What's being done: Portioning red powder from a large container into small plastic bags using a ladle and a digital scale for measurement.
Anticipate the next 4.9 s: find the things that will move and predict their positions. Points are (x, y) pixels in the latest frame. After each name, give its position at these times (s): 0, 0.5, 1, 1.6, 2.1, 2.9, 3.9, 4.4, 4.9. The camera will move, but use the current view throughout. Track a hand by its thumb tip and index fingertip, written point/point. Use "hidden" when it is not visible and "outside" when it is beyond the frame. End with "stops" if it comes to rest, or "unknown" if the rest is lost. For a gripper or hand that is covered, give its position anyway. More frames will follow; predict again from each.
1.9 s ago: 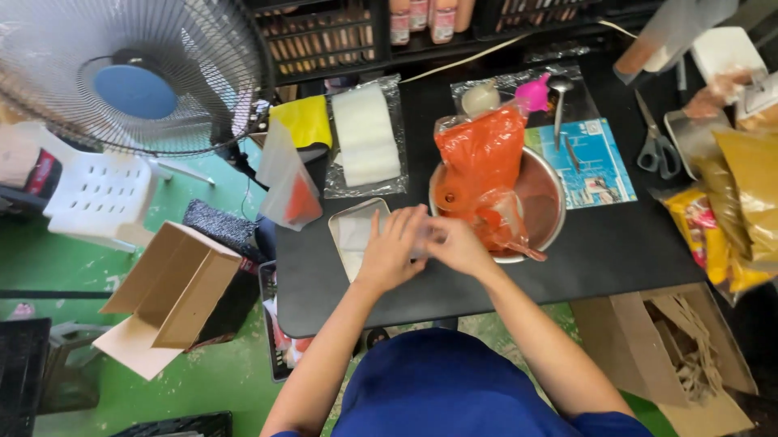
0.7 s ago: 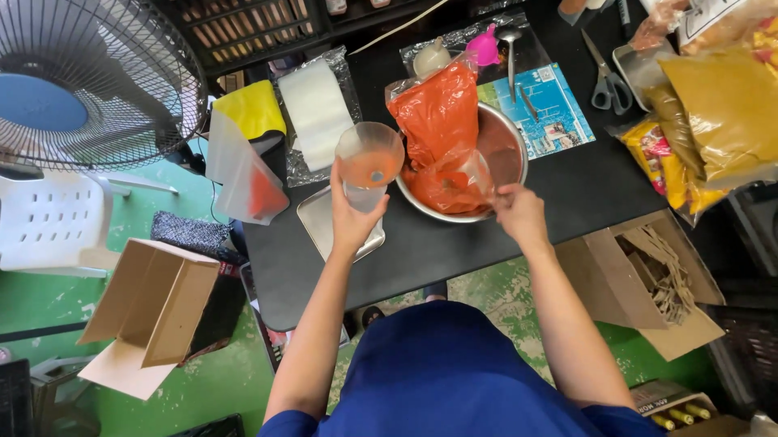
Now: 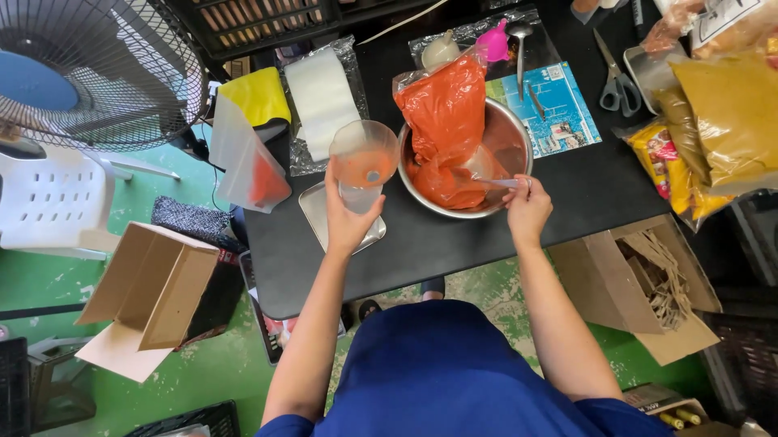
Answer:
translucent plastic funnel: (363, 154) (367, 159) (384, 160) (414, 158) (370, 158) (315, 181) stops
small clear plastic pouch: (357, 199) (360, 203) (367, 202) (389, 191) (366, 198) (335, 218) (338, 210) stops
long metal spoon: (489, 182) (475, 181) (485, 175) (505, 142) (401, 181) (510, 157) (463, 194) stops
nearly empty bag of red powder: (450, 180) (450, 180) (450, 180) (450, 180) (450, 180) (450, 180) (470, 162) (480, 144) (473, 147)
left hand: (387, 198)/(329, 154) (388, 201)/(332, 158) (390, 204)/(347, 156) (406, 205)/(375, 154) (391, 191)/(330, 159) (358, 215)/(279, 195) (472, 137)/(467, 135) (437, 103)/(438, 100) (422, 105)/(424, 105)
right hand: (522, 180)/(513, 179) (501, 177)/(491, 174) (538, 177)/(531, 174) (577, 142)/(566, 135) (444, 215)/(429, 208) (548, 148)/(540, 153) (483, 186)/(500, 138) (518, 165)/(522, 155) (519, 167)/(517, 163)

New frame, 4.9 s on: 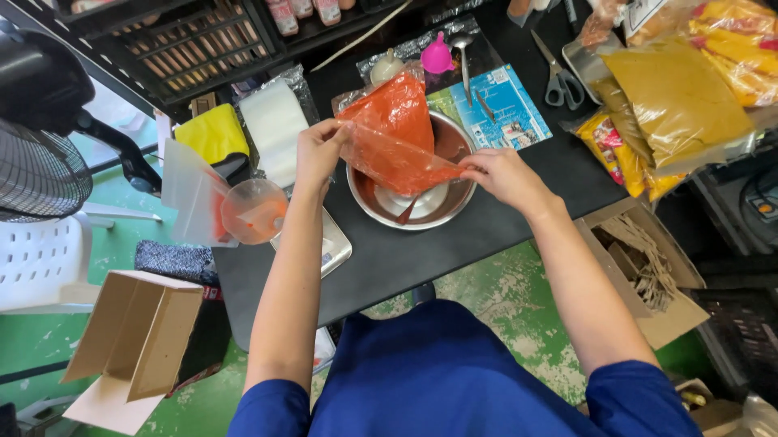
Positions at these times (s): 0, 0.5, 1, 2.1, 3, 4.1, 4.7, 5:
nearly empty bag of red powder: (399, 160) (401, 161) (446, 141) (291, 92) (245, 131) (235, 142) (223, 149) (212, 158)
left hand: (354, 124)/(357, 123) (360, 128)/(364, 125) (436, 105)/(440, 100) (222, 197)/(209, 157) (232, 204)/(236, 203) (148, 200)/(152, 193) (124, 211)/(131, 204) (121, 218)/(128, 212)
right hand: (459, 172)/(457, 168) (466, 165)/(469, 164) (435, 179)/(446, 136) (347, 139)/(339, 92) (325, 146)/(326, 124) (319, 147)/(317, 124) (302, 151)/(288, 119) (293, 154)/(271, 124)

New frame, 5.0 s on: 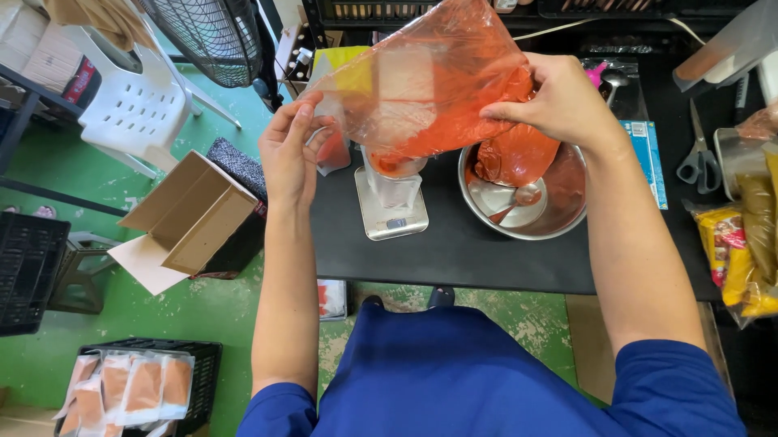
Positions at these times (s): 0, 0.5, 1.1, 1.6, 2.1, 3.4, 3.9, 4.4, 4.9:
nearly empty bag of red powder: (428, 87) (416, 88) (407, 91) (406, 84) (403, 81) (371, 78) (360, 82) (373, 91) (405, 64)
left hand: (307, 107)/(313, 105) (300, 113)/(302, 113) (295, 116)/(297, 115) (293, 115)/(294, 115) (293, 119)/(294, 121) (288, 132)/(289, 134) (289, 138)/(289, 141) (291, 135)/(292, 134) (292, 74)/(296, 70)
right hand: (485, 115)/(481, 80) (486, 111)/(493, 94) (491, 93)/(499, 73) (501, 90)/(503, 68) (512, 66)/(515, 72) (415, 124)/(416, 111) (407, 134)/(409, 83) (408, 132)/(403, 96) (435, 105)/(430, 98)

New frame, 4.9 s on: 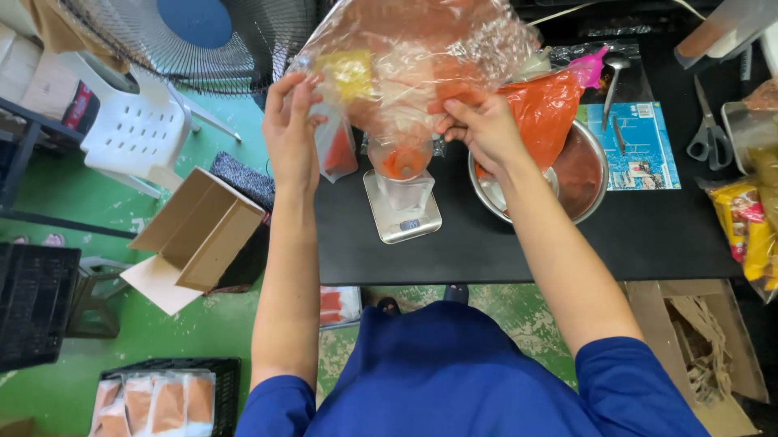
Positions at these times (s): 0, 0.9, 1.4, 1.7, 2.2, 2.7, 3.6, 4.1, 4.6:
nearly empty bag of red powder: (413, 67) (661, 147) (702, 166) (673, 173) (754, 137) outside outside outside outside
left hand: (304, 86)/(306, 81) (626, 165)/(644, 162) (731, 203)/(756, 138) (713, 174)/(709, 163) outside outside outside outside outside
right hand: (444, 105)/(439, 98) (737, 135)/(687, 136) (725, 163)/(729, 156) (690, 178)/(683, 171) outside outside outside outside outside

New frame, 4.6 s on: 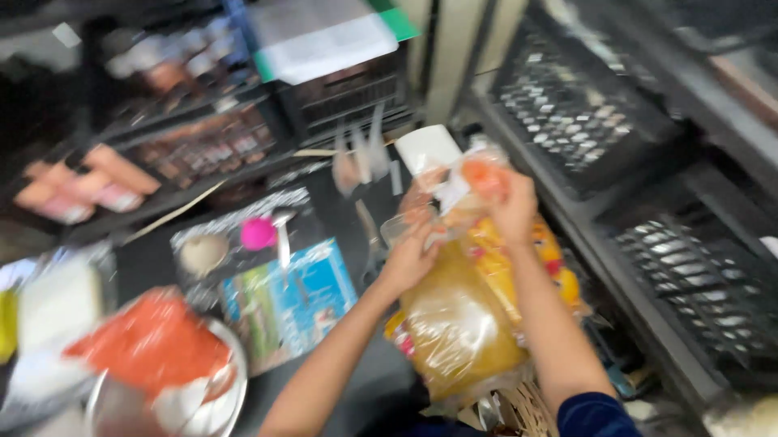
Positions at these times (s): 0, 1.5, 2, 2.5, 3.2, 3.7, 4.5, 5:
long metal spoon: hidden (197, 394) (196, 394) (218, 385) stops
full bag of red powder: (152, 344) (152, 344) (152, 344) (186, 331) (154, 386) (155, 386) (175, 375) (183, 375)
gray-handled scissors: (371, 243) (371, 243) (380, 244) (302, 298) (215, 380) (199, 358) (307, 337) outside
left hand: (438, 245)/(443, 231) (174, 386)/(178, 373) (218, 372)/(218, 366) (177, 308)/(161, 282) (166, 345)/(172, 346) (166, 338)/(171, 339) (150, 368)/(154, 361) (173, 379)/(181, 368)
right hand: (491, 185)/(500, 172) (279, 310)/(275, 305) (388, 273)/(399, 254) (323, 333)/(320, 312) (274, 409)/(299, 349) (265, 358)/(281, 317) (346, 358)/(367, 331) (191, 380)/(202, 336)

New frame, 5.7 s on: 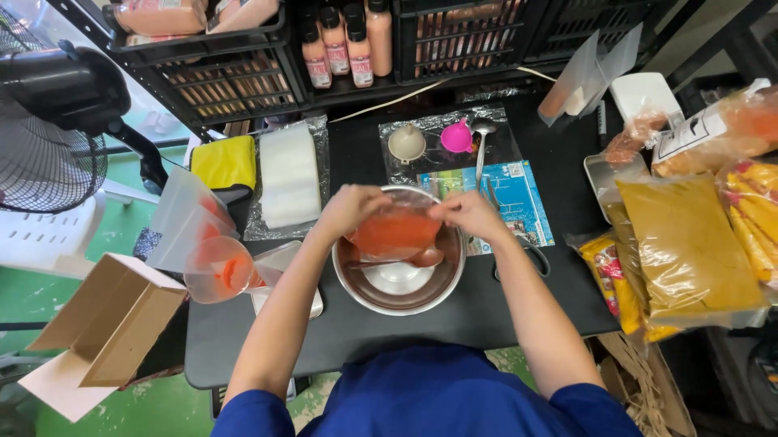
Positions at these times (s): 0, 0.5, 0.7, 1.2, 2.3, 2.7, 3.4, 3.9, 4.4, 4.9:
full bag of red powder: (394, 228) (398, 222) (394, 213) (379, 215) (392, 222) (387, 221) (381, 221) (376, 225) (377, 229) (387, 221)
gray-handled scissors: (515, 246) (515, 246) (515, 246) (501, 226) (454, 183) (413, 194) (382, 201) (362, 201) (366, 213) (514, 216)
powder-stained plastic strip: hidden hidden hidden hidden hidden hidden hidden hidden (384, 181) (439, 146)
left hand: (393, 203)/(386, 211) (393, 206)/(395, 211) (385, 181)/(384, 189) (437, 212)/(431, 204) (430, 194)/(428, 195) (424, 180)/(423, 169) (347, 201)/(348, 196) (341, 199)/(342, 199) (351, 190)/(355, 187) (409, 186)/(409, 182)
right hand: (431, 212)/(431, 214) (437, 209)/(432, 204) (483, 206)/(489, 198) (501, 266)/(514, 262) (462, 227)/(466, 192) (422, 238)/(432, 198) (420, 219)/(419, 198) (415, 203)/(402, 202) (409, 212)/(397, 206) (508, 250)/(522, 246)

